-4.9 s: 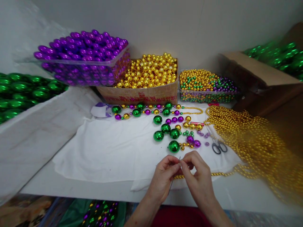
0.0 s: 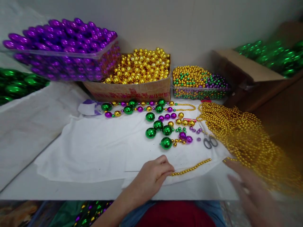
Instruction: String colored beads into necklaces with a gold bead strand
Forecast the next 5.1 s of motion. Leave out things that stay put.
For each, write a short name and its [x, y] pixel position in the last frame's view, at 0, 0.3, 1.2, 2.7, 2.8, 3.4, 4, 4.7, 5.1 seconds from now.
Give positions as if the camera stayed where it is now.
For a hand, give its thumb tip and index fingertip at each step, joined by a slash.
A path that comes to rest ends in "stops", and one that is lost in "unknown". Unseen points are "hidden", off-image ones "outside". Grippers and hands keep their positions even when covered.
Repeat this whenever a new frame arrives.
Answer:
long thin beading needle: [141, 171] [136, 164] [189, 141] hidden hidden [182, 145] [196, 139] [203, 140] [206, 139]
short gold bead strand: [191, 169] [194, 166] [187, 164] hidden hidden [185, 165] [187, 167] [189, 166] [189, 165]
small green bead: hidden hidden hidden [165, 133] [165, 133] [170, 135] [204, 149] [210, 150] [212, 149]
left hand: [172, 171]/[175, 176] [167, 174]/[168, 176] [176, 153]/[183, 147] [164, 134]/[164, 131] [164, 134]/[164, 132] [171, 135]/[169, 134] [181, 132]/[180, 132] [184, 122]/[187, 123] [195, 123]/[195, 121]
right hand: [213, 178]/[212, 163] [161, 173]/[159, 159] [196, 147]/[195, 153] unknown

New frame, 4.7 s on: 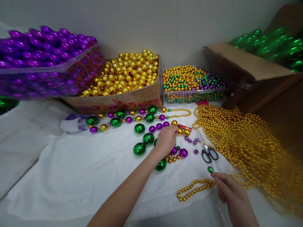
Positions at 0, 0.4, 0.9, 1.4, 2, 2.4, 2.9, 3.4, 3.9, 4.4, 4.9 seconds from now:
long thin beading needle: [201, 156] [204, 155] [197, 161] [194, 161] [193, 160] [191, 156] [188, 155] [206, 151] [207, 154] [191, 161] [190, 163]
small green bead: [210, 170] [212, 169] [207, 175] [205, 174] [202, 171] [197, 167] [196, 173] [213, 176] [215, 179] [205, 189] [204, 191]
large gold bead: [187, 132] [188, 131] [177, 136] [178, 139] [181, 143] [190, 154] [191, 163] [209, 163] [210, 165] [197, 174] [196, 176]
small purple bead: hidden hidden hidden hidden hidden hidden hidden [190, 140] [193, 137] [179, 139] [178, 141]
left hand: [178, 134]/[182, 135] [190, 134]/[190, 132] [175, 137]/[175, 133] [177, 141]/[175, 132] [182, 145]/[177, 137] [187, 148]/[186, 144] [192, 148]/[190, 153] [189, 141]/[191, 144] [193, 140]/[195, 139] [179, 138]/[181, 136] [178, 139]/[180, 138]
right hand: [215, 177]/[212, 176] [218, 178]/[214, 177] [214, 182]/[210, 182] [211, 181]/[207, 181] [208, 180]/[204, 180] [201, 175]/[200, 177] [197, 178]/[193, 168] [213, 180]/[210, 172] [216, 183]/[211, 175] [206, 191]/[201, 183] [205, 194]/[200, 185]

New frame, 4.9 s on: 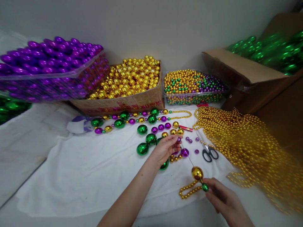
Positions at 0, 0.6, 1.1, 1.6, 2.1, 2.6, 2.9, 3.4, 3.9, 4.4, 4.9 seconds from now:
long thin beading needle: [191, 161] [189, 156] [198, 160] [176, 162] [163, 157] [166, 153] [162, 158] [156, 171] [145, 182] [130, 190] [131, 189]
short gold bead strand: [185, 192] [183, 194] [185, 193] [183, 195] [179, 197] [182, 196] [178, 196] [174, 202] [168, 209] [191, 205] [185, 210]
small green bead: [205, 187] [195, 177] [204, 183] [190, 183] [189, 183] [187, 183] [183, 181] hidden hidden hidden hidden
large gold bead: [197, 173] [192, 166] [202, 173] [185, 175] [179, 183] [185, 176] [178, 174] [174, 187] hidden hidden hidden
small purple bead: [179, 140] [190, 153] [199, 165] [180, 168] hidden hidden hidden hidden hidden hidden hidden
large green bead: [164, 163] [164, 163] [164, 163] [164, 163] [164, 163] [164, 163] [157, 163] [136, 160] [129, 168] [129, 173] [131, 174]
left hand: [179, 138]/[181, 137] [191, 157]/[187, 155] [162, 150]/[161, 152] [177, 159]/[177, 164] [167, 157]/[168, 163] [162, 159]/[163, 155] [163, 164]/[160, 156] [128, 157]/[139, 155] [121, 166]/[129, 164] [122, 172]/[128, 169] [125, 172]/[130, 170]
right hand: [206, 190]/[201, 182] [196, 181]/[193, 173] [202, 185]/[200, 182] [190, 186]/[186, 176] [175, 172]/[172, 168] [178, 165]/[178, 168] [176, 165]/[173, 167] [172, 186]/[169, 183] [164, 199]/[161, 196] [150, 200]/[145, 212] [140, 191]/[136, 198]

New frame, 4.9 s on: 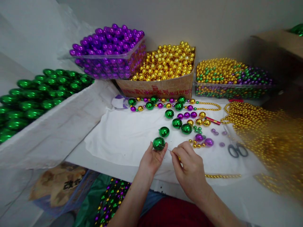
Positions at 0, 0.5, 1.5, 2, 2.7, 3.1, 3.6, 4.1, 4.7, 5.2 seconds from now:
long thin beading needle: [167, 149] [162, 146] [165, 138] [165, 139] [192, 137] [200, 139] [190, 146] [190, 146] [156, 134] [144, 135]
short gold bead strand: [215, 176] [211, 175] [224, 172] [226, 170] [203, 167] [201, 168] [195, 168] [196, 168] [218, 169] [212, 169]
large gold bead: hidden hidden hidden hidden [205, 148] [212, 156] [207, 161] [208, 161] hidden hidden
large green bead: [159, 144] [159, 144] [182, 150] [190, 160] [215, 153] [223, 158] [214, 164] [214, 163] [185, 155] [176, 155]
small gold bead: hidden hidden hidden [191, 138] [191, 139] [180, 137] [169, 138] [171, 139] [173, 144] [174, 143]
left hand: [154, 142]/[158, 141] [155, 142]/[159, 141] [173, 143]/[176, 142] [176, 143]/[180, 142] [193, 141]/[196, 139] [181, 138]/[181, 136] [168, 140]/[169, 137] [169, 140]/[170, 137] [171, 142]/[173, 144] [160, 140]/[162, 143]
right hand: [174, 153]/[170, 157] [168, 152]/[166, 157] [182, 158]/[180, 141] [188, 153]/[184, 154] [222, 151]/[219, 153] [224, 151]/[223, 150] [213, 156]/[213, 159] [213, 156]/[213, 161] [182, 150]/[179, 153] [171, 147]/[170, 154]

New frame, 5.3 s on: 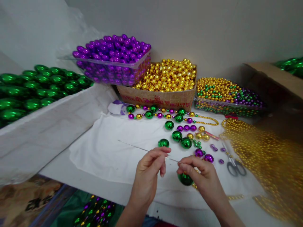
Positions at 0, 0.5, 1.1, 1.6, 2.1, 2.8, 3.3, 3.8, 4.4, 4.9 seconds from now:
long thin beading needle: [148, 151] [134, 154] [169, 145] [145, 183] [199, 143] [209, 128] [184, 143] [202, 152] [201, 162] [194, 170]
short gold bead strand: [231, 198] [207, 204] [207, 180] [207, 180] [207, 180] [207, 180] [204, 183] [215, 176] [210, 180] [210, 180]
small green bead: hidden hidden [189, 178] [190, 179] [191, 179] [192, 180] [196, 191] stops
large gold bead: hidden hidden [182, 180] [183, 182] [184, 182] [184, 183] [189, 195] [190, 191] stops
small purple bead: hidden hidden hidden hidden [177, 185] [178, 185] [181, 192] [184, 184] stops
large green bead: [186, 177] [184, 169] [172, 176] [172, 177] [174, 175] [173, 177] [178, 179] [189, 175] stops
small gold bead: [183, 163] [185, 163] [172, 168] [172, 170] [175, 166] [173, 166] [176, 167] hidden hidden [186, 167]
medium purple bead: [199, 153] [199, 153] [199, 153] [199, 153] [199, 153] [199, 153] [199, 153] [199, 153] [193, 161] [170, 155]
left hand: [165, 155]/[167, 159] [197, 167]/[191, 148] [179, 170]/[181, 168] [179, 171]/[180, 169] [181, 167]/[182, 165] [179, 166]/[180, 166] [180, 166]/[181, 165] [193, 160]/[195, 160] [194, 158]/[195, 152] [166, 154]/[170, 153]
right hand: [180, 163]/[179, 171] [184, 150]/[183, 155] [199, 160]/[196, 163] [187, 180]/[185, 189] [203, 150]/[201, 151] [207, 151]/[205, 154] [203, 161]/[200, 161] [231, 171]/[229, 175] [228, 174]/[228, 182] [224, 186]/[225, 191]

